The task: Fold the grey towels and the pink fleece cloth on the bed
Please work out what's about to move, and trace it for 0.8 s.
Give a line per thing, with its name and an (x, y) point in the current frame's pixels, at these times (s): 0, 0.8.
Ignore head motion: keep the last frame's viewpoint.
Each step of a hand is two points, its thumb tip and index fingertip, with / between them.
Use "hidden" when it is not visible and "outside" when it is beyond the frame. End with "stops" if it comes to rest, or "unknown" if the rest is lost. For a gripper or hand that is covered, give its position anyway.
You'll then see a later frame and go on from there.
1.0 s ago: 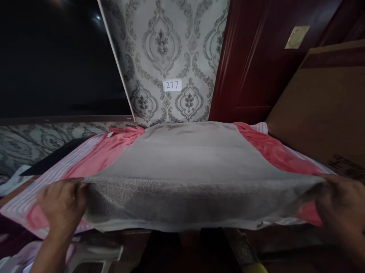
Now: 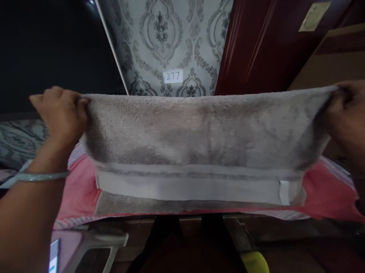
grey towel with woven band: (202, 144) (196, 150)
left hand: (87, 99)/(79, 98) (131, 116)/(128, 117)
right hand: (331, 92)/(327, 88) (251, 108)/(251, 107)

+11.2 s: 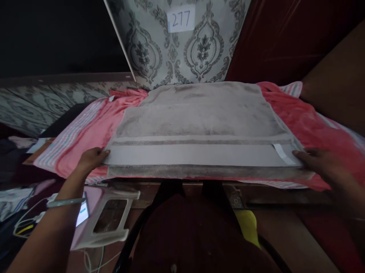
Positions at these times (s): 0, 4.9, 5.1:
left hand: (109, 151)/(105, 156) (131, 128)/(130, 123) (174, 120)/(175, 112)
right hand: (293, 150)/(298, 151) (257, 124)/(259, 120) (211, 117)/(210, 110)

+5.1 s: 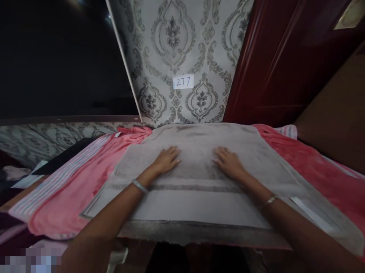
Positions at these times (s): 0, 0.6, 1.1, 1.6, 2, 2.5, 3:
grey towel with woven band: (200, 178) (200, 178) (200, 178) (200, 178) (199, 173) (203, 179) (225, 174)
left hand: (178, 161)/(179, 151) (150, 148)/(147, 143) (145, 156)/(145, 149) (112, 172)/(115, 170) (112, 184)/(108, 188) (121, 170)/(113, 171) (192, 174)/(191, 175)
right hand: (216, 159)/(214, 151) (252, 148)/(253, 145) (238, 160)/(236, 151) (225, 183)/(220, 169) (225, 184)/(219, 169) (221, 181)/(217, 168) (220, 179)/(216, 167)

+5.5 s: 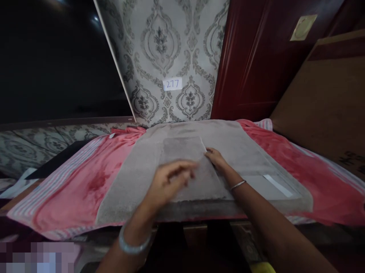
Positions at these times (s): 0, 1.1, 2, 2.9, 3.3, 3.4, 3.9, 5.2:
grey towel with woven band: (217, 168) (214, 167) (194, 161) (190, 162) (190, 162) (190, 162) (190, 163) (170, 161)
left hand: (188, 172)/(196, 167) (170, 158)/(168, 157) (153, 137)/(152, 135) (180, 148)/(176, 142) (183, 149)/(180, 142) (183, 149)/(180, 142) (184, 153)/(184, 145) unknown
right hand: (204, 153)/(202, 149) (177, 198)/(175, 169) (159, 182)/(148, 164) (177, 189)/(172, 176) (236, 161)/(237, 152) (237, 160)/(238, 153) (235, 154)/(232, 153) (154, 163)/(150, 151)

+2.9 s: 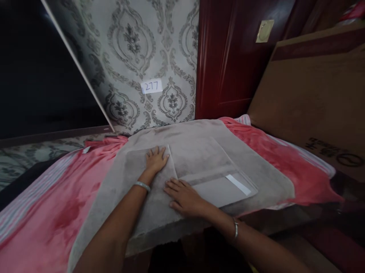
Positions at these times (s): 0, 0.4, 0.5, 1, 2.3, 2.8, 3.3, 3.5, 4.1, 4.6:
grey towel with woven band: (182, 173) (182, 173) (182, 173) (181, 174) (158, 174) (160, 185) stops
left hand: (168, 156)/(164, 149) (171, 156)/(167, 149) (171, 157)/(167, 149) (173, 161)/(172, 152) unknown
right hand: (170, 205)/(163, 190) (225, 161)/(225, 151) (226, 160)/(226, 152) (224, 155)/(220, 154) (141, 179)/(135, 166) (183, 169)/(182, 160) (180, 176)/(182, 164) (180, 173)/(180, 161) (166, 180)/(164, 167) (154, 194)/(152, 177)

